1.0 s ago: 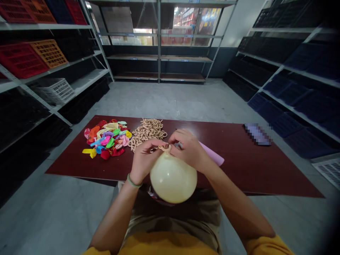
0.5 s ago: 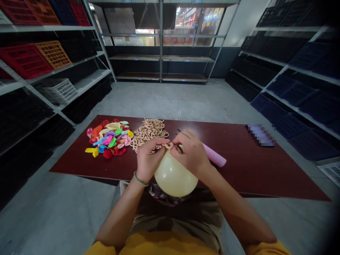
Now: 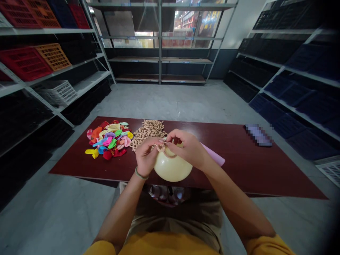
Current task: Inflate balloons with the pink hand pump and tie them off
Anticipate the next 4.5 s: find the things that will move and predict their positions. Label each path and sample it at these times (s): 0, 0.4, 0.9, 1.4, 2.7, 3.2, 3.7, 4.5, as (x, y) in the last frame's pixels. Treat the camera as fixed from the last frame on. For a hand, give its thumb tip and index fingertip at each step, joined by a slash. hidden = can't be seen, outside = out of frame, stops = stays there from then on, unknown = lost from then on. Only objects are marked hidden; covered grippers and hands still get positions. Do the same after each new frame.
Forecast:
pale yellow balloon: (173, 164) (171, 164) (171, 168) (167, 161) (171, 112) (168, 106) hidden hidden
short beige string: (166, 151) (166, 147) (163, 140) (162, 141) (159, 99) (156, 105) hidden hidden
left hand: (161, 145)/(162, 144) (162, 141)/(162, 140) (162, 139)/(160, 136) (158, 140)/(156, 138) (154, 119)/(146, 110) (111, 136)/(110, 133) (106, 147)/(107, 145) (122, 136)/(132, 137)
right hand: (167, 143)/(167, 145) (165, 140)/(165, 142) (172, 142)/(171, 144) (176, 144)/(177, 146) (170, 121)/(180, 101) (166, 116)/(166, 110) (111, 142)/(111, 137) (135, 129)/(131, 126)

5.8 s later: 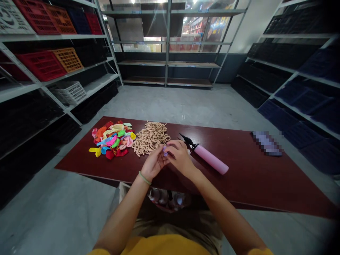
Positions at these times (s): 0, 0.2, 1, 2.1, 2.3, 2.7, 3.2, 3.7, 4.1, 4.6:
lavender balloon: (165, 150) (166, 147) (149, 139) (137, 143) (127, 134) (123, 133) (123, 139) (134, 132) (127, 128) (124, 130)
pink hand pump: (208, 157) (208, 157) (181, 167) (160, 170) (165, 178) (180, 179) (176, 173) (158, 164) (171, 170) (181, 174)
left hand: (164, 145)/(168, 148) (167, 145)/(169, 144) (149, 136)/(151, 133) (141, 141)/(146, 146) (137, 138)/(142, 144) (133, 135)/(137, 140) (133, 138)/(135, 142) (142, 138)/(145, 142) (138, 133)/(141, 137) (136, 134)/(140, 138)
right hand: (168, 152)/(165, 152) (174, 157)/(170, 148) (184, 174)/(182, 153) (165, 178)/(164, 158) (170, 185)/(168, 164) (187, 186)/(183, 167) (187, 181)/(183, 166) (166, 172)/(167, 157) (179, 180)/(178, 162) (189, 181)/(187, 164)

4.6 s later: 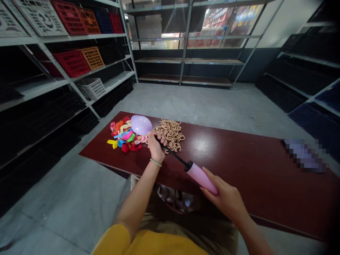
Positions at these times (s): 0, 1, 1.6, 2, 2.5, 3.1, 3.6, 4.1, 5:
lavender balloon: (141, 125) (145, 130) (149, 125) (146, 129) (145, 128) (146, 126) (143, 126) (148, 124) (143, 124)
pink hand pump: (200, 176) (206, 180) (181, 161) (196, 173) (199, 172) (189, 165) (207, 176) (182, 160) (203, 176)
left hand: (153, 130)/(156, 135) (157, 136)/(159, 140) (161, 135)/(164, 139) (159, 136)/(162, 140) (157, 135)/(160, 139) (159, 134)/(162, 139) (157, 134)/(159, 139) (161, 135)/(164, 140) (156, 134)/(158, 138)
right hand: (205, 185)/(204, 167) (216, 191)/(212, 175) (186, 168)/(186, 154) (204, 184)/(202, 169) (207, 180)/(204, 167) (196, 175)/(194, 161) (215, 185)/(211, 173) (187, 168)/(187, 155) (210, 185)/(207, 171)

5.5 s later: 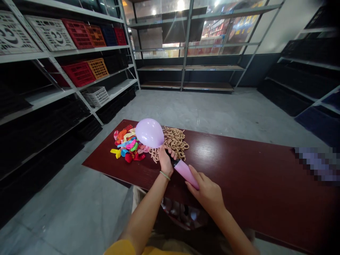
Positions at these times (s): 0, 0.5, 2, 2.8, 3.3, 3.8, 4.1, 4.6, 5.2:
lavender balloon: (150, 133) (149, 134) (148, 131) (161, 126) (160, 128) (160, 128) (167, 129) (187, 137) (159, 125)
pink hand pump: (185, 173) (204, 190) (212, 194) (249, 179) (257, 187) stops
short beige string: hidden hidden hidden hidden hidden (190, 146) (203, 144) (218, 151) (192, 154)
left hand: (164, 144)/(167, 148) (163, 145)/(167, 149) (161, 144)/(164, 149) (165, 149)/(166, 155) (162, 150)/(163, 155) (162, 150)/(164, 155) (167, 151)/(167, 157) (178, 154)/(175, 161) (165, 146)/(165, 151)
right hand: (190, 181)/(191, 166) (213, 203)/(211, 184) (217, 199)/(216, 181) (233, 171)/(237, 158) (198, 149)/(196, 145) (193, 145)/(193, 146) (213, 144)/(213, 142) (226, 147)/(219, 142) (203, 151)/(196, 150)

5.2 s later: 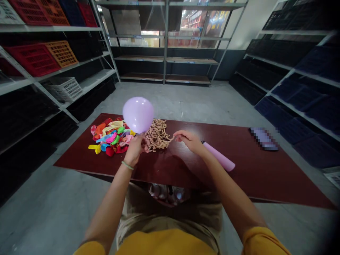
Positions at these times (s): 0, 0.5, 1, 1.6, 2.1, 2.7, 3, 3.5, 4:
lavender balloon: (138, 115) (170, 120) (171, 121) (175, 135) (177, 149) (178, 155) (186, 161) (172, 147) (174, 149)
short beige string: (171, 140) (179, 139) (200, 135) (178, 136) (181, 143) (184, 145) (190, 138) (173, 129) (172, 130)
left hand: (145, 134)/(146, 139) (168, 137)/(169, 141) (166, 138)/(168, 144) (163, 155)/(160, 157) (166, 131)/(167, 134) (172, 133)/(175, 133) (171, 137)/(174, 135) (175, 140)/(178, 138) (174, 132)/(176, 132)
right hand: (180, 136)/(174, 135) (190, 138)/(189, 137) (200, 130)/(192, 128) (166, 147)/(165, 145) (172, 135)/(174, 139) (171, 135)/(174, 141) (188, 125)/(181, 125) (176, 129)/(174, 130) (178, 127)/(175, 126)

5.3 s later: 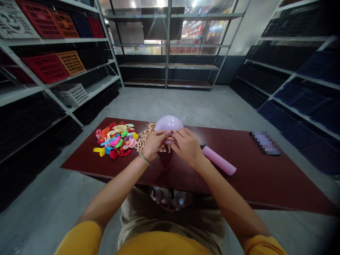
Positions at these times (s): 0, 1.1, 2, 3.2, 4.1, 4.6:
lavender balloon: (169, 127) (174, 152) (181, 152) (170, 137) (173, 132) (178, 137)
short beige string: (171, 139) (177, 140) (177, 138) (173, 138) (174, 143) (176, 148)
left hand: (173, 131)/(173, 132) (175, 146)/(176, 149) (173, 146)/(175, 147) (171, 145)/(171, 142) (173, 148)/(171, 145) (173, 153)/(173, 149)
right hand: (173, 140)/(172, 140) (180, 138)/(179, 139) (178, 139)/(177, 131) (175, 150)/(170, 149) (181, 151)/(178, 149) (180, 146)/(178, 146)

